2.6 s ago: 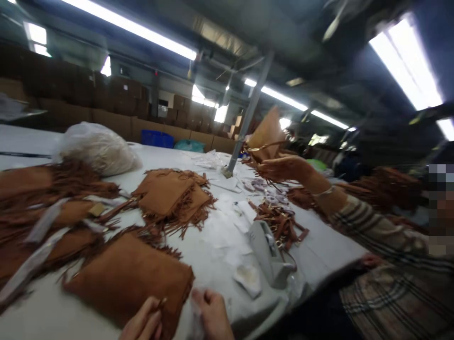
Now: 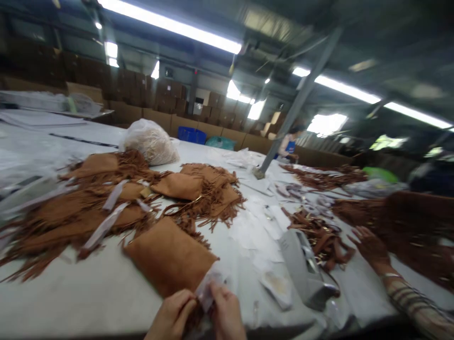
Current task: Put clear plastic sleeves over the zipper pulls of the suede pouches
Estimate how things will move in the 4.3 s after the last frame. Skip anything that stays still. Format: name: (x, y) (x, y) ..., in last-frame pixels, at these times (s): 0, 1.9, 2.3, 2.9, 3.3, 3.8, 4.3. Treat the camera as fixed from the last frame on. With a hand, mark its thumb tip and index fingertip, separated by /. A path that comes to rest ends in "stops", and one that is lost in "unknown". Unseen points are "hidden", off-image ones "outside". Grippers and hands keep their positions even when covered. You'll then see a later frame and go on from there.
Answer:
brown fringed suede pouch: (170, 257) hidden (164, 264) (170, 265) (171, 263) stops
clear plastic sleeve: (209, 288) hidden hidden outside outside outside outside

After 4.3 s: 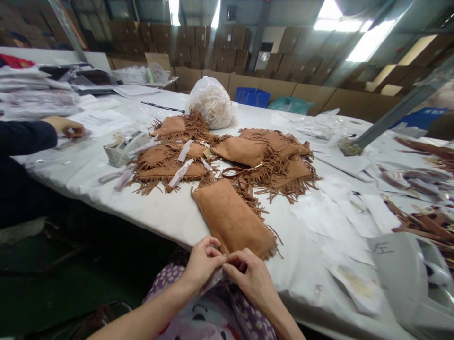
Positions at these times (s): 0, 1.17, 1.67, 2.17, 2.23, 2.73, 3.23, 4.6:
clear plastic sleeve: (214, 278) (223, 268) (219, 268) (215, 268) (212, 267) (206, 272) (220, 279) hidden
left hand: (225, 259)/(220, 246) (218, 273)/(209, 279) unknown
right hand: (227, 263)/(227, 264) (224, 274)/(222, 250) unknown

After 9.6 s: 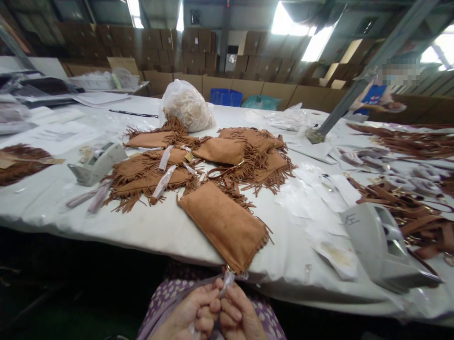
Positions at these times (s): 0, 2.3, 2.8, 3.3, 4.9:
brown fringed suede pouch: (223, 225) (156, 137) stops
brown fringed suede pouch with wrist strap: (221, 151) (221, 151) (228, 143) (229, 163) (202, 211)
left hand: (220, 290)/(219, 286) (197, 147)/(198, 149) (224, 140)/(226, 142) (234, 180)/(227, 171) (293, 296)/(303, 303)

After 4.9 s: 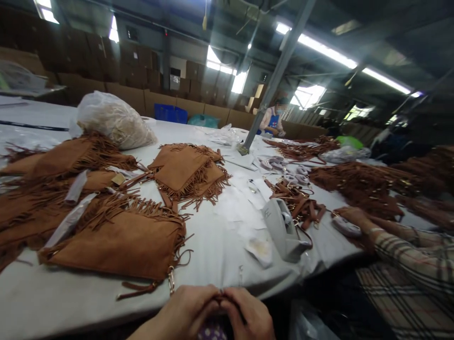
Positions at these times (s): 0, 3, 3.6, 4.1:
brown fringed suede pouch with wrist strap: (117, 244) (134, 244) (122, 245) (121, 245)
left hand: (216, 302)/(226, 304) (200, 262)/(197, 270) (189, 263)/(187, 273) (190, 271)/(198, 268)
right hand: (235, 295)/(227, 284) (197, 291)/(196, 297) (212, 256)/(213, 262) (208, 256)/(206, 260)

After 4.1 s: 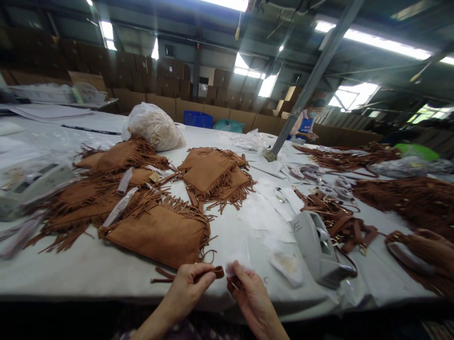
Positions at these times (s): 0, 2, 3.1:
clear plastic sleeve: (236, 257) hidden (127, 336)
left hand: (216, 273)/(223, 272) (179, 276)/(181, 284) (126, 334)/outside

